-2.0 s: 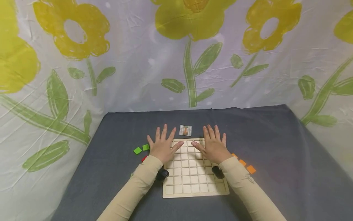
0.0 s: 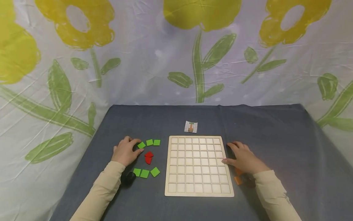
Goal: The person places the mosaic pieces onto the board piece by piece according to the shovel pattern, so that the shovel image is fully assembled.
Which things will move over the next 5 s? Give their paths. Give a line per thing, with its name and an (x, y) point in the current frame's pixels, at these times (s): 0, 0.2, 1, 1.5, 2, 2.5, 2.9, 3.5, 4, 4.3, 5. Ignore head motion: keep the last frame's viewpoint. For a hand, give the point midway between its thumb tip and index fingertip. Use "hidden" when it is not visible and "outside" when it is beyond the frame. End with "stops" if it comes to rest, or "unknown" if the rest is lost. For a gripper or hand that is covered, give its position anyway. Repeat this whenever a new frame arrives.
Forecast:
green square tile: (141, 145) (141, 145) (139, 144) (145, 138) (158, 133) (176, 134) (185, 136) (189, 141) stops
left hand: (139, 145) (140, 145) (137, 144) (143, 139) (155, 133) (174, 134) (183, 136) (186, 140) (187, 140) (181, 138) (154, 141)

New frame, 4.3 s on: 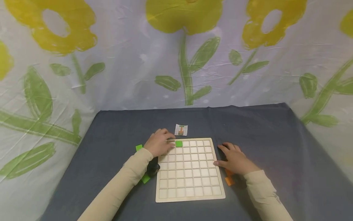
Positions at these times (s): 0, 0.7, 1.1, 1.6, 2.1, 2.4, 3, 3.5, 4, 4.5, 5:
green square tile: (139, 147) (139, 147) (139, 148) (139, 148) (138, 148) (140, 145) (153, 138) (165, 138) (176, 138) (183, 141) (186, 143)
left hand: (171, 141) (143, 146) (138, 147) (138, 148) (137, 148) (138, 145) (152, 139) (163, 137) (175, 137) (182, 140) (184, 142)

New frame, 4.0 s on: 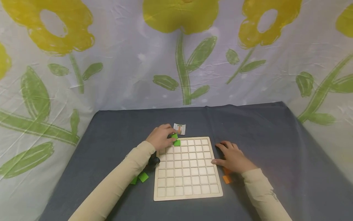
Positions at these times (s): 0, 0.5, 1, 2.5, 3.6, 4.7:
green square tile: (174, 137) (181, 140) (184, 142) stops
green square tile: (144, 147) (144, 147) (144, 147) (144, 147) (145, 147) (150, 141)
left hand: (173, 136) (180, 139) (182, 142) (173, 142) (144, 147) (149, 142)

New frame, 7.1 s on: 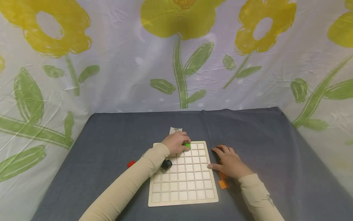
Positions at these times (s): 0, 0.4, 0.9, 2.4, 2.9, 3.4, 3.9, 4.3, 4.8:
orange square tile: hidden hidden hidden hidden (241, 174) (240, 172) (241, 171) (234, 162) (206, 150)
left hand: (186, 146) (186, 147) (178, 142) (153, 161) unknown
right hand: (205, 156) (205, 155) (205, 155) (205, 156) (221, 154) (230, 170) (233, 171) (226, 162) (199, 152)

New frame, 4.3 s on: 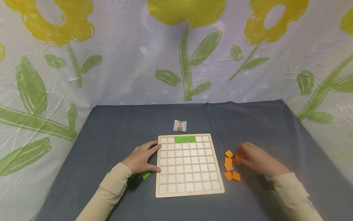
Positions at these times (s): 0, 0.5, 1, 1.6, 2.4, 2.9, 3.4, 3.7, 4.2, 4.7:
orange square tile: (240, 155) (212, 143) (194, 140) (185, 145) stops
right hand: (231, 155) (205, 145) (188, 142) (180, 147) (178, 147) (180, 147) (180, 146) (185, 147) (206, 151) (225, 156)

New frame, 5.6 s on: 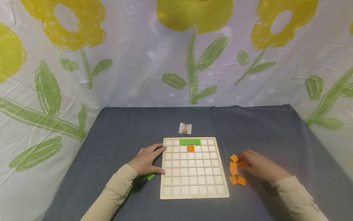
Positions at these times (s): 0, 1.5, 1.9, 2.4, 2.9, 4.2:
orange square tile: (242, 163) (208, 146) (198, 150) (192, 155) stops
right hand: (234, 163) (201, 148) (192, 153) (186, 156) (186, 156) (217, 154)

